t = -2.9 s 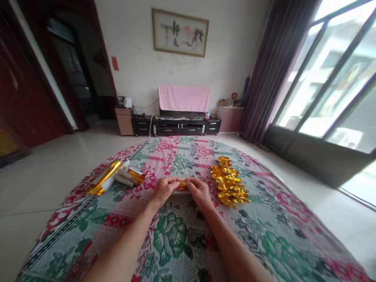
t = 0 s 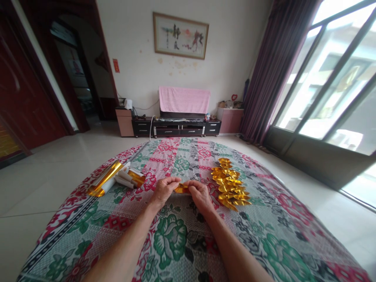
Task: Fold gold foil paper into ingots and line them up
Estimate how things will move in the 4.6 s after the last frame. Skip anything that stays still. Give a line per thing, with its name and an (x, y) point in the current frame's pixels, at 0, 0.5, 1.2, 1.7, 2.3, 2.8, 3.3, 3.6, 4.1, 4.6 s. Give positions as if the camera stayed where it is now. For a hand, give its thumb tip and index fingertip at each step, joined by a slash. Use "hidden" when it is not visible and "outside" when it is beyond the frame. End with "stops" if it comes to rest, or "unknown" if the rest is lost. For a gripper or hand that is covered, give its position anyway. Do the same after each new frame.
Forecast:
left hand: (179, 183)/(180, 180) (180, 183)/(181, 180) (179, 183)/(181, 181) (177, 186)/(183, 185) (178, 187)/(183, 185) (180, 184)/(181, 187) (181, 183)/(181, 187) (181, 183)/(181, 187) (183, 183)/(185, 184) (182, 184)/(185, 187)
right hand: (189, 187)/(183, 185) (189, 183)/(184, 184) (190, 182)/(187, 179) (189, 184)/(184, 183) (189, 184)/(185, 182) (192, 178)/(187, 182) (190, 179)/(184, 186) stops

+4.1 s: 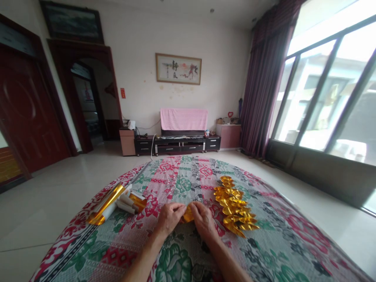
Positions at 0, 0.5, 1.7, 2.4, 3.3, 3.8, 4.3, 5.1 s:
left hand: (185, 206)/(187, 207) (184, 207)/(187, 211) (185, 207)/(187, 211) (178, 201)/(179, 205) (184, 209)/(185, 215) (183, 208)/(184, 215) (185, 210)/(188, 213) (180, 205)/(185, 204)
right hand: (191, 204)/(189, 210) (190, 204)/(189, 212) (194, 204)/(193, 209) (199, 201)/(196, 205) (189, 208)/(188, 214) (190, 205)/(187, 208) (189, 207)/(189, 214) (191, 204)/(190, 210)

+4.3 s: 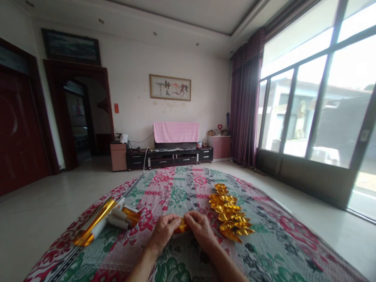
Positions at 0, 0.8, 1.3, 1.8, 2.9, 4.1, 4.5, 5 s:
gold foil sheet with white backing: (182, 226) (181, 220) (181, 211) (182, 211) (184, 217) (185, 216) (180, 211) (181, 210)
left hand: (181, 218)/(184, 222) (176, 214)/(181, 213) (174, 208)/(175, 206) (175, 209)/(177, 208) (182, 215)/(183, 214) (181, 211)/(181, 211) (175, 208)/(177, 213) (176, 209)/(175, 218)
right hand: (185, 215)/(185, 223) (187, 212)/(186, 219) (185, 215)/(186, 205) (186, 212)/(186, 206) (186, 214)/(185, 207) (192, 209)/(187, 213) (188, 217)/(187, 202) (186, 215)/(188, 205)

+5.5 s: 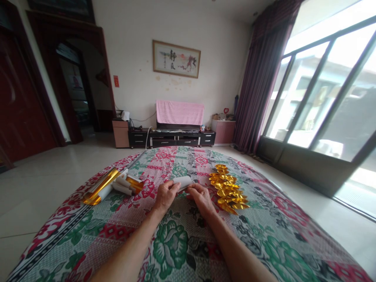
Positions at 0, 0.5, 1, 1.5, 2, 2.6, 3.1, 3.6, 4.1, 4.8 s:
gold foil sheet with white backing: (183, 183) (184, 184) (183, 185) (183, 186) (184, 191) (184, 194) (182, 196) stops
left hand: (180, 183)/(181, 187) (182, 184)/(184, 185) (183, 184)/(185, 183) (182, 187)/(183, 179) (178, 192)/(182, 182) (178, 194)/(182, 185) (178, 193)/(182, 197) (177, 194)/(182, 197) stops
right hand: (187, 188)/(186, 189) (187, 187)/(189, 186) (188, 187)/(192, 180) (189, 186)/(191, 180) (190, 192)/(189, 183) (191, 194)/(188, 187) (188, 192)/(186, 195) (190, 194)/(188, 193) (189, 193)/(186, 190) (185, 201)/(180, 199)

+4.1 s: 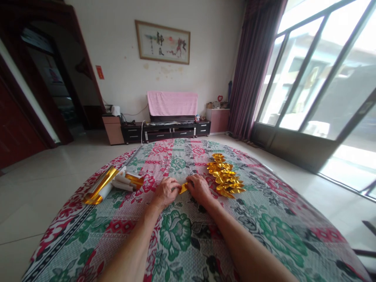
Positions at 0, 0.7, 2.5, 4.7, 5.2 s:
left hand: (178, 188)/(182, 187) (178, 188)/(181, 187) (176, 190)/(179, 190) (177, 186)/(174, 190) (177, 186)/(176, 189)
right hand: (189, 183)/(186, 181) (186, 191)/(181, 189) (184, 187)/(183, 191) stops

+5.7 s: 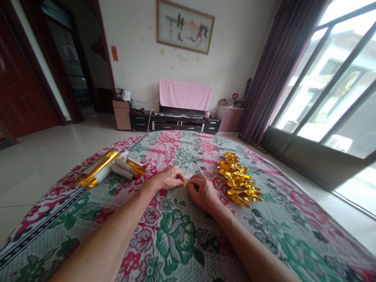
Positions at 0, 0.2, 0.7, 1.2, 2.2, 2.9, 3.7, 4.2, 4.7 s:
left hand: (182, 183)/(183, 183) (182, 183)/(183, 183) (182, 183)/(183, 184) (183, 182)/(185, 185) (183, 182)/(183, 182) (183, 182)/(183, 181) (182, 182)/(183, 182) (181, 178)/(182, 174) (185, 179)/(184, 179)
right hand: (191, 185)/(187, 188) (188, 184)/(188, 187) (194, 185)/(185, 185) (191, 186)/(185, 186) (189, 186)/(185, 187) (190, 186)/(187, 189) (194, 187)/(191, 185) (196, 182)/(193, 182) (194, 184)/(190, 180)

